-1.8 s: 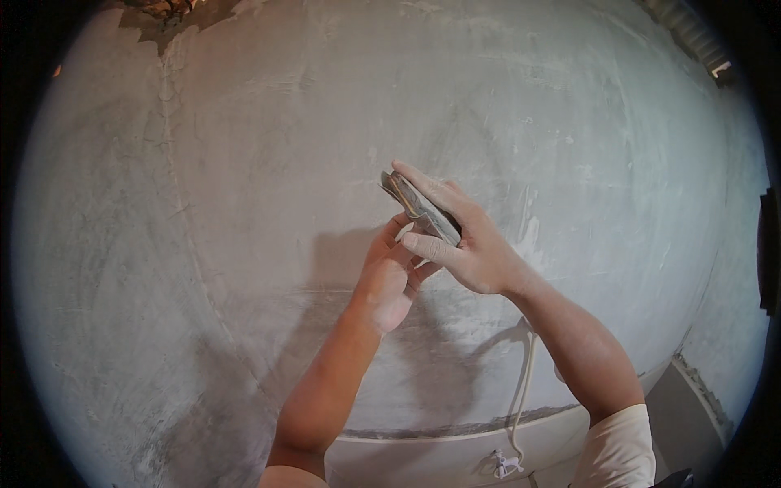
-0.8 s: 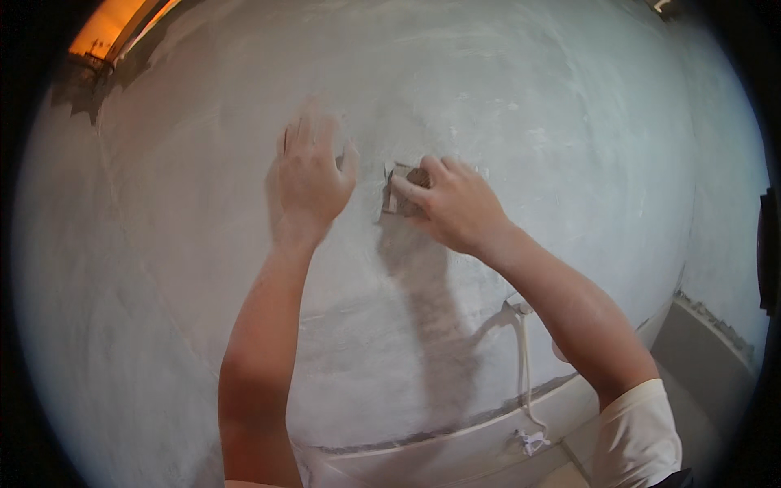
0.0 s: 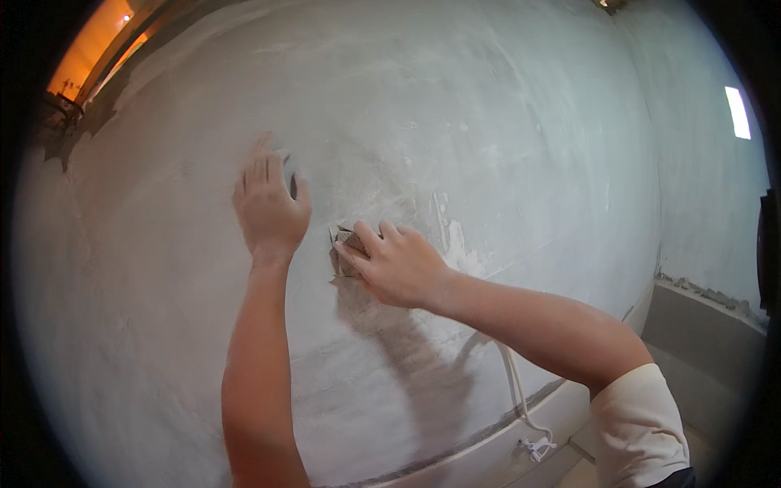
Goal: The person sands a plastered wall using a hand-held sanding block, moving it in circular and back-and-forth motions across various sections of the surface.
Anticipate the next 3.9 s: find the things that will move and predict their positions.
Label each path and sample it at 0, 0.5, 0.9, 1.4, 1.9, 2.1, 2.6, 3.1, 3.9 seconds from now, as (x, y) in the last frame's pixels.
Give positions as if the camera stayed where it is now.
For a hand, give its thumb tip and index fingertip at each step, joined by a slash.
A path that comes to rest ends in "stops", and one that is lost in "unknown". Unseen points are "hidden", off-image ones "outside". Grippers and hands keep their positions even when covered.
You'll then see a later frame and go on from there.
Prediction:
sanding block with gray sandpaper: (354, 253) (353, 221) (367, 262) (374, 228) (409, 161) (386, 277) (384, 279) (398, 239) (508, 225)
left hand: (290, 178)/(281, 154) (285, 170)/(278, 136) (278, 170)/(271, 138) (280, 171)/(273, 143) (275, 176)/(270, 151) (272, 176)/(267, 148) (275, 181)/(267, 145) (275, 178)/(270, 161) (529, 352)/(558, 337)
right hand: (363, 269)/(342, 238) (353, 234)/(338, 204) (370, 276)/(349, 259) (378, 248)/(355, 224) (394, 184)/(396, 151) (394, 280)/(367, 265) (395, 292)/(369, 281) (403, 258)/(372, 238) (507, 248)/(494, 213)

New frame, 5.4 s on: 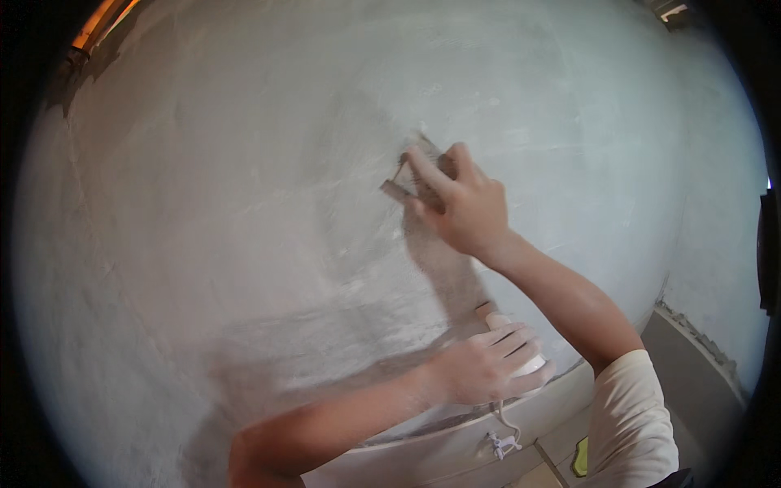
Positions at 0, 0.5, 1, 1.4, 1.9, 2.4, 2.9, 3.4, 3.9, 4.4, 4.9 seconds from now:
sanding block with gray sandpaper: (421, 174) (418, 144) (490, 201) (503, 215) (499, 140) (474, 165) (478, 165) (468, 173) (479, 156) (437, 127) (364, 226)
white shower head with hose: (522, 356) (528, 361) (530, 367) (551, 360) (545, 348) (534, 359) (536, 353) (533, 352) (538, 355) (543, 392) (543, 392)
left hand: (520, 379)/(547, 361) (524, 377)/(552, 363) (510, 374)/(552, 363) (522, 363)/(572, 356) (521, 362)/(567, 357) (512, 366)/(556, 364) (512, 365)/(556, 356) (523, 364)/(557, 356) (530, 364)/(558, 357) (471, 357)/(497, 307) (285, 269)/(203, 148)
right hand: (420, 210)/(403, 161) (412, 170)/(406, 122) (484, 227)/(482, 176) (497, 246)/(488, 194) (482, 181)/(479, 127) (460, 193)/(465, 151) (465, 191)/(473, 146) (472, 203)/(461, 151) (473, 184)/(474, 133) (438, 165)/(427, 108) (393, 248)/(332, 218)

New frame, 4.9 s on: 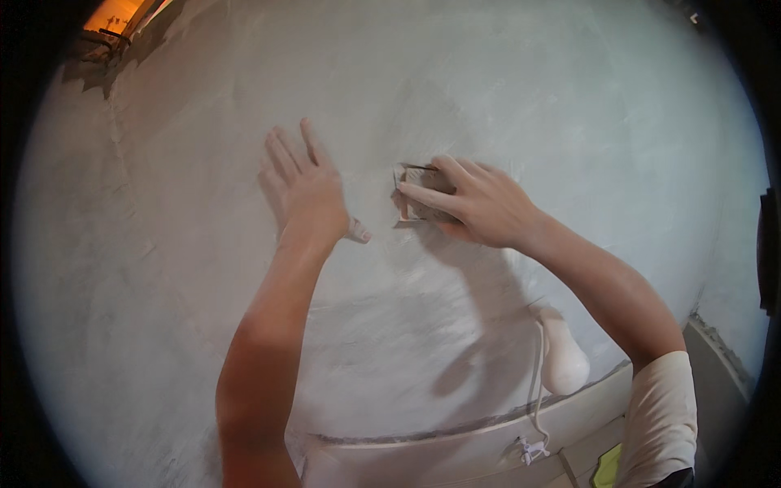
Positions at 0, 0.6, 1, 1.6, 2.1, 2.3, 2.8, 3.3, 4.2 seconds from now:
sanding block with gray sandpaper: (423, 194) (396, 172) (381, 271) (389, 271) (401, 184) (396, 271) (398, 211) (402, 200) (390, 289)
left hand: (354, 232)/(302, 127) (316, 225)/(314, 124) (327, 240)/(322, 139) unknown
right hand: (445, 217)/(402, 182) (410, 199)/(377, 166) (403, 270)/(364, 249) (408, 276)/(381, 253) (416, 231)/(385, 196) (415, 276)/(380, 250) (410, 229)/(384, 203) (411, 224)/(386, 196) (405, 286)/(378, 277)

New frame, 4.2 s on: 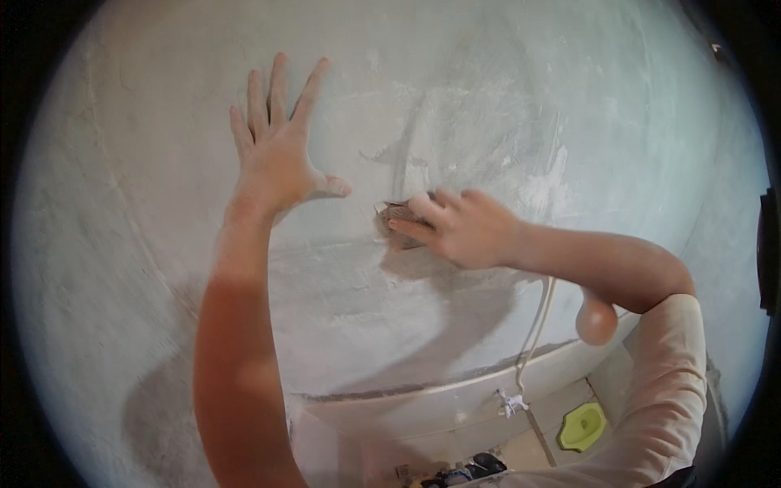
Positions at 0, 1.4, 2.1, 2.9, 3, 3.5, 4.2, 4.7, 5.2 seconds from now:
sanding block with gray sandpaper: (408, 224) (404, 80) (383, 266) (406, 254) (398, 178) (413, 238) (383, 316) (333, 140) (338, 135)
left hand: (336, 180)/(325, 60) (302, 240)/(290, 126) (302, 238)/(279, 126) (312, 247)/(274, 131) (311, 246)/(273, 131) (376, 245)/(338, 199) (382, 307)/(364, 274) (353, 155)/(326, 104) (345, 164)/(366, 130)
right hand: (428, 222)/(394, 207) (416, 119)/(400, 75) (377, 274)/(380, 234) (389, 256)/(410, 226) (372, 195)/(395, 161) (401, 265)/(426, 201) (400, 360)/(391, 320) (435, 250)/(459, 202) (449, 207)/(482, 171)

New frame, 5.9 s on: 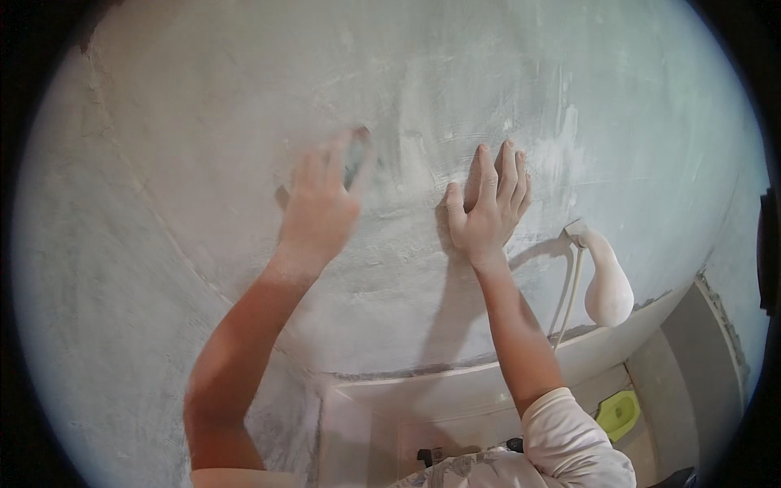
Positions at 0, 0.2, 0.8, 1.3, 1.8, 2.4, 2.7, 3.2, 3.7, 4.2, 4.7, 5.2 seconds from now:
sanding block with gray sandpaper: (348, 159) (250, 120) (321, 142) (268, 121) (359, 160) (294, 101) (390, 153) (335, 86) (341, 85) (400, 132) (389, 160) (411, 171)
left hand: (319, 164)/(336, 130) (281, 151)/(281, 117) (335, 170)/(337, 129) (295, 142)/(297, 110) (360, 175)/(371, 149) (317, 135)/(322, 96) (371, 170)/(399, 143) (355, 125)/(369, 88) (358, 112)/(369, 72) (407, 161)/(429, 135) (378, 177)/(413, 155) (412, 199)/(445, 166)
right hand: (453, 184)/(480, 145) (450, 179)/(479, 140) (395, 83)/(411, 36) (388, 85)/(409, 38) (396, 92)/(412, 44) (382, 42)/outside (402, 48)/outside (399, 52)/(384, 5) (402, 49)/(384, 7) (403, 57)/(392, 4) (408, 55)/(391, 15) (402, 62)/(389, 17)

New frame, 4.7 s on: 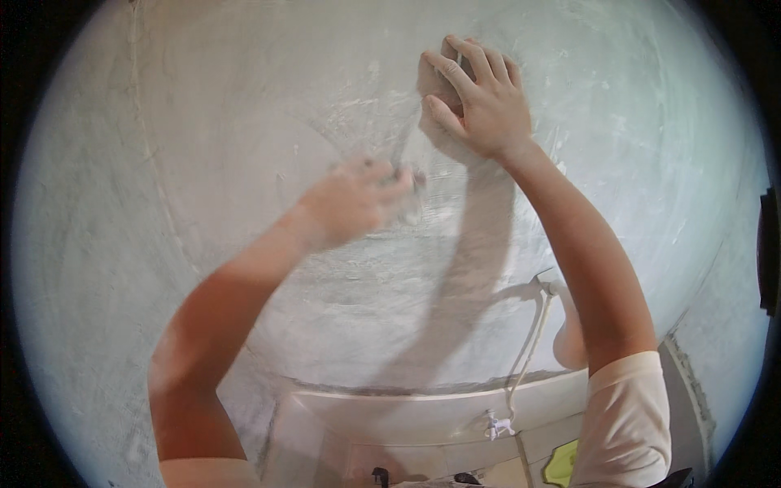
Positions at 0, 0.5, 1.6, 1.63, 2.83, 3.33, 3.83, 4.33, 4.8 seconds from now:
sanding block with gray sandpaper: (393, 189) (410, 203) (423, 187) (412, 173) (404, 173) (402, 175) (405, 175) (404, 172) (395, 228)
white shower head with hose: (570, 342) (570, 342) (584, 305) (589, 299) (592, 241) (599, 261) (592, 291) (577, 313) (564, 310)
left hand: (379, 202)/(416, 189) (406, 229)/(442, 205) (423, 209)/(456, 185) (417, 200)/(450, 174) (407, 200)/(428, 167) (406, 202)/(430, 171) (408, 198)/(428, 167) (408, 198)/(432, 166) (394, 246)/(419, 220)
right hand: (432, 97)/(427, 57) (426, 102)/(425, 58) (585, 286)/(562, 268) (587, 283)/(565, 263) (584, 244)/(583, 217) (566, 253)/(574, 235) (563, 280)/(570, 262) (558, 283)/(559, 264) (526, 331)/(544, 305)

